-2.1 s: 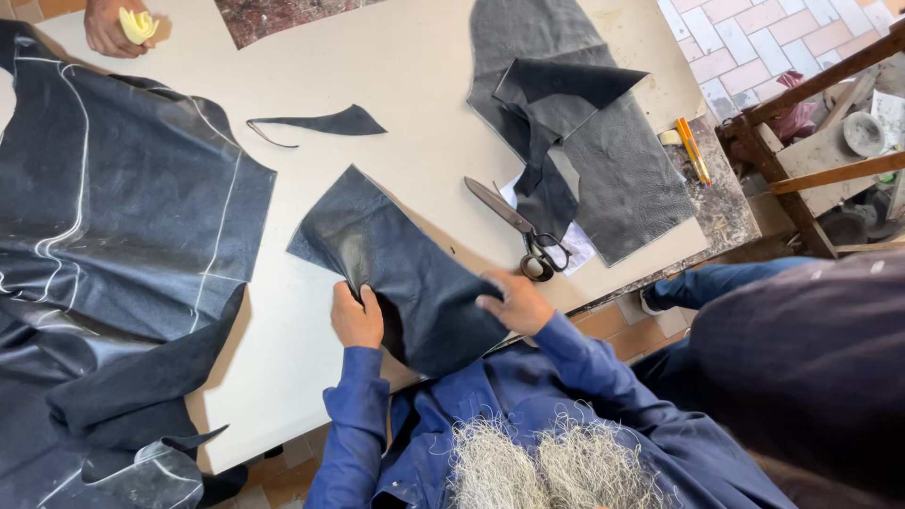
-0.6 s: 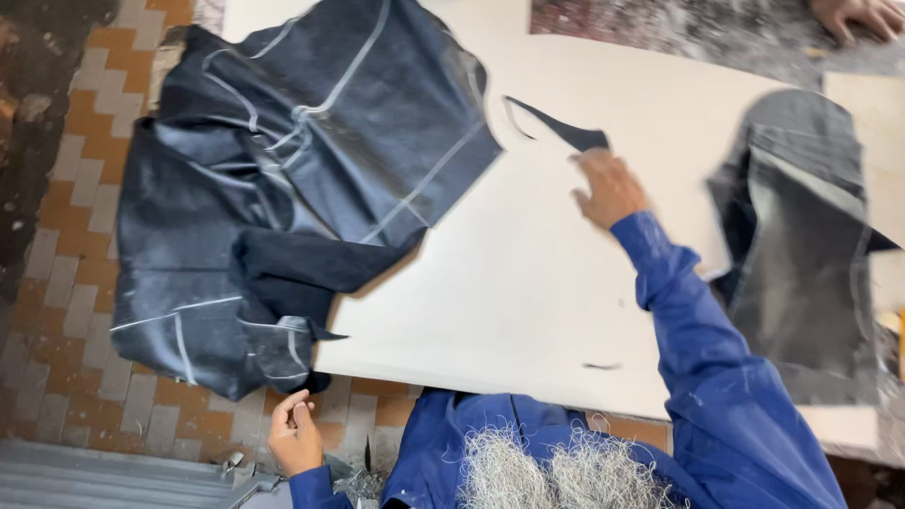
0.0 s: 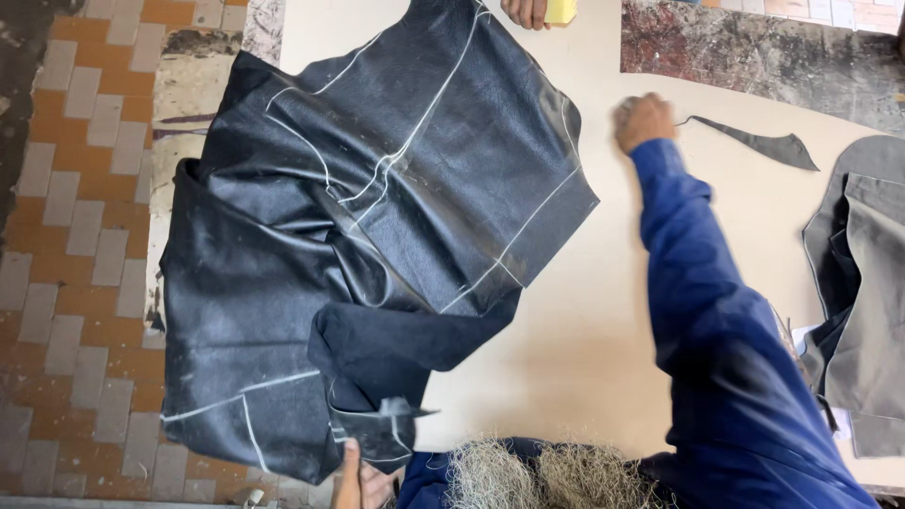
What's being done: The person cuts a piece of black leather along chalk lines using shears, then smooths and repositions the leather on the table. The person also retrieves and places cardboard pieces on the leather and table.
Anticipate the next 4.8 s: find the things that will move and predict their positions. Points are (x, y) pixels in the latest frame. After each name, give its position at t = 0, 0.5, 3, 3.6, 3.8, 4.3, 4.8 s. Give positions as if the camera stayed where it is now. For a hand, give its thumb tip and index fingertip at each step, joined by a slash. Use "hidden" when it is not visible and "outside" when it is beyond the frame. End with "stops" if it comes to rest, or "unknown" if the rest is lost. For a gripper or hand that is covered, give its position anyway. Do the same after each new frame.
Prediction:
large chalk-marked black leather hide: (361, 233) (359, 245) (340, 275) (396, 251) (399, 253) (392, 246) (398, 243)
left hand: (352, 433)/(385, 438) (404, 438)/(402, 428) (163, 486)/(93, 410) (381, 449)/(385, 397) (401, 400)/(384, 358) (411, 313)/(390, 270) (441, 308)/(417, 260)
right hand: (614, 100)/(619, 100) (505, 100)/(528, 98) outside (596, 201)/(613, 191) (602, 149)/(632, 127) (546, 72)/(562, 51) (576, 91)/(605, 71)

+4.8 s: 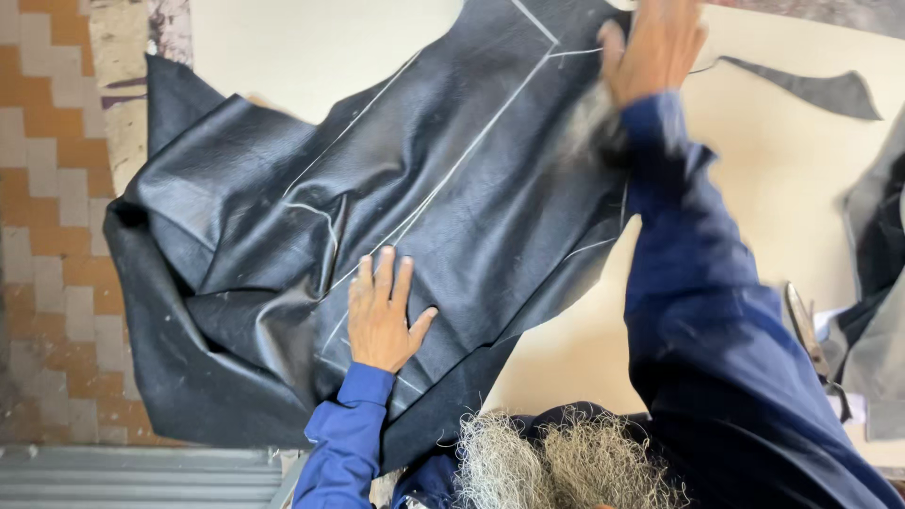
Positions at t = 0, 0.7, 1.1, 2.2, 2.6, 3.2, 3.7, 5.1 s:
large chalk-marked black leather hide: (375, 240) (353, 242) (352, 274) (403, 254) (399, 252) (389, 260) (373, 256) (373, 256)
left hand: (431, 308)/(400, 256) (440, 251)/(422, 202) (436, 242)/(420, 198) (510, 450)/(495, 379) (459, 323)/(437, 287) (373, 331)/(322, 311) (380, 329)/(330, 310) (449, 315)/(415, 274)
right hand: (593, 25)/outside (440, 429)/(420, 379) (522, 444)/(510, 440) (618, 272)/(666, 226) (511, 262)/(503, 220) (616, 59)/(635, 54) (491, 355)/(449, 318) (597, 129)/(619, 75)

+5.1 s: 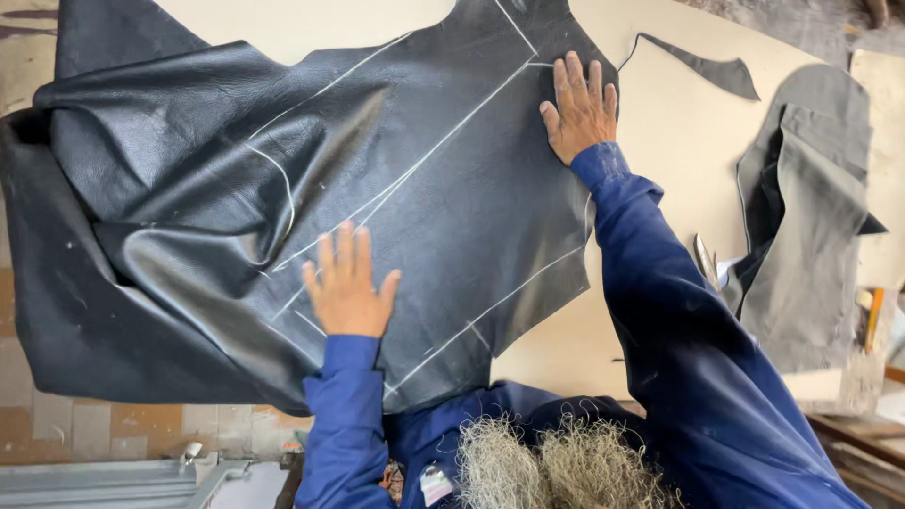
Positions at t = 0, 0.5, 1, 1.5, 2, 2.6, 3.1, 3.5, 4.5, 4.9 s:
large chalk-marked black leather hide: (318, 219) (318, 219) (332, 211) (326, 218) (339, 201) (328, 214) (328, 214) (328, 214) (365, 210) (360, 213)
black-handled tailor's shears: (706, 264) (706, 264) (706, 264) (706, 264) (706, 264) (706, 264) (706, 264) (706, 264) (678, 313) (604, 339)
left hand: (398, 274)/(365, 229) (329, 300)/(315, 267) (473, 166)/(481, 137) (475, 120)/(489, 87) (460, 124)/(469, 87) (327, 288)/(276, 255) (317, 293)/(267, 264) (310, 283)/(273, 253) (520, 294)/(537, 269) (548, 295)/(553, 280)
right hand: (540, 104)/(558, 57) (411, 331)/(395, 286) (565, 239)/(609, 242) (535, 211)/(529, 194) (528, 227)/(529, 197) (389, 323)/(359, 277) (549, 108)/(577, 63) (399, 397)/(370, 372) (658, 347)/(648, 339) (603, 359)/(591, 375)

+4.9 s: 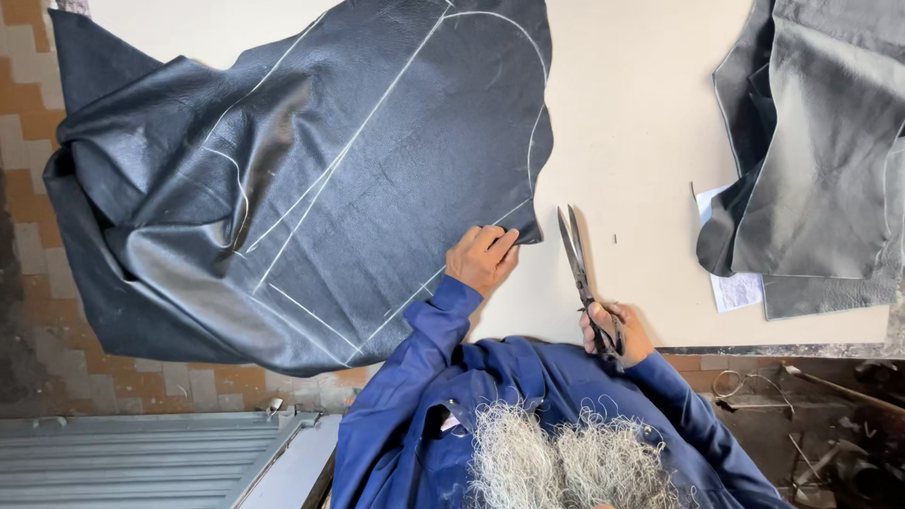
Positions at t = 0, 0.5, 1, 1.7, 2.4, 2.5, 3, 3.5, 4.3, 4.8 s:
black-handled tailor's shears: (585, 287) (591, 284) (613, 266) (668, 237) (668, 239) (668, 239) (667, 235) (669, 236) (672, 229) (676, 229)
left hand: (514, 247)/(516, 232) (521, 250)/(523, 232) (508, 248)/(509, 229) (492, 252)/(489, 228) (487, 256)/(483, 232) (487, 256)/(484, 233) (487, 256)/(484, 232) (488, 254)/(486, 231) (491, 250)/(488, 228) (394, 238)/(342, 234)
right hand: (594, 307)/(586, 324) (596, 309)/(591, 325) (615, 293)/(604, 305) (650, 265)/(661, 280) (653, 264)/(656, 277) (653, 265)/(656, 276) (652, 264)/(657, 276) (653, 262)/(660, 276) (660, 255)/(665, 265) (660, 253)/(678, 260)

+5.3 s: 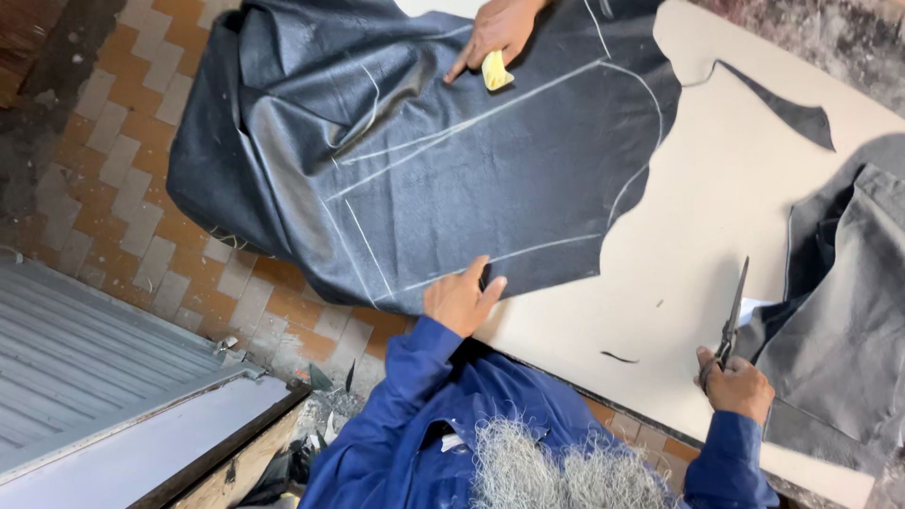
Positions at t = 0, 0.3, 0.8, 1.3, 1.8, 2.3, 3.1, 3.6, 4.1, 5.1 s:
large chalk-marked black leather hide: (410, 156) (410, 156) (410, 156) (422, 150) (417, 149) (425, 147) (275, 168) (292, 65) (578, 105) (496, 89)
left hand: (497, 280)/(480, 262) (289, 250)/(286, 243) (238, 145)/(232, 136) (307, 87)/(272, 33) (301, 59)/(286, 10) (267, 15)/(262, 12) outside unknown
right hand: (702, 346)/(722, 364) (702, 354)/(726, 350) (607, 284)/(638, 276) (625, 265)/(651, 258) (626, 178)/(686, 171) (627, 147)/(630, 150) (493, 245)/(466, 207) (420, 290)/(411, 229) (656, 337)/(742, 354) (679, 266)/(703, 274)

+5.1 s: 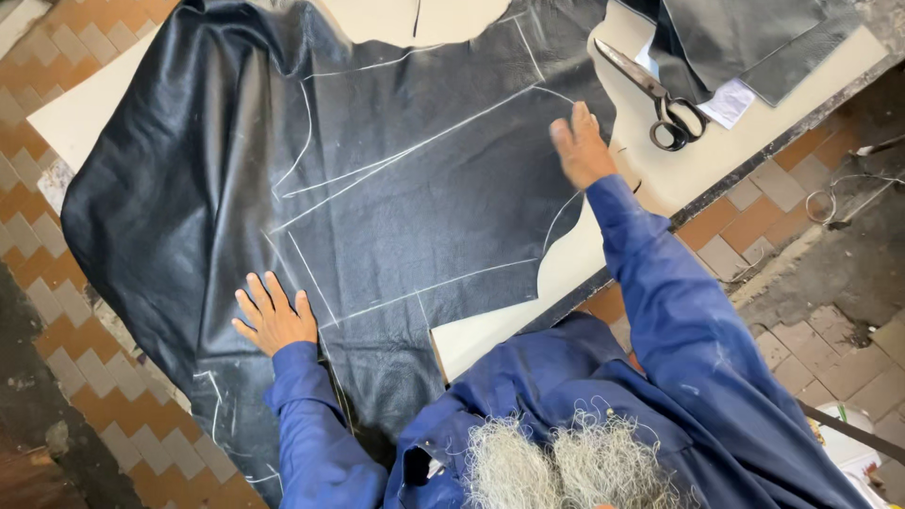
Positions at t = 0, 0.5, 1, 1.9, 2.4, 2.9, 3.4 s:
large chalk-marked black leather hide: (325, 205) (299, 236) (342, 241) (343, 224) stops
left hand: (304, 293)/(266, 269) (389, 344)/(378, 334) (449, 374)/(395, 383) (461, 325)/(440, 321) (319, 264)/(272, 254) (509, 199)/(461, 176) (578, 183)/(537, 154)

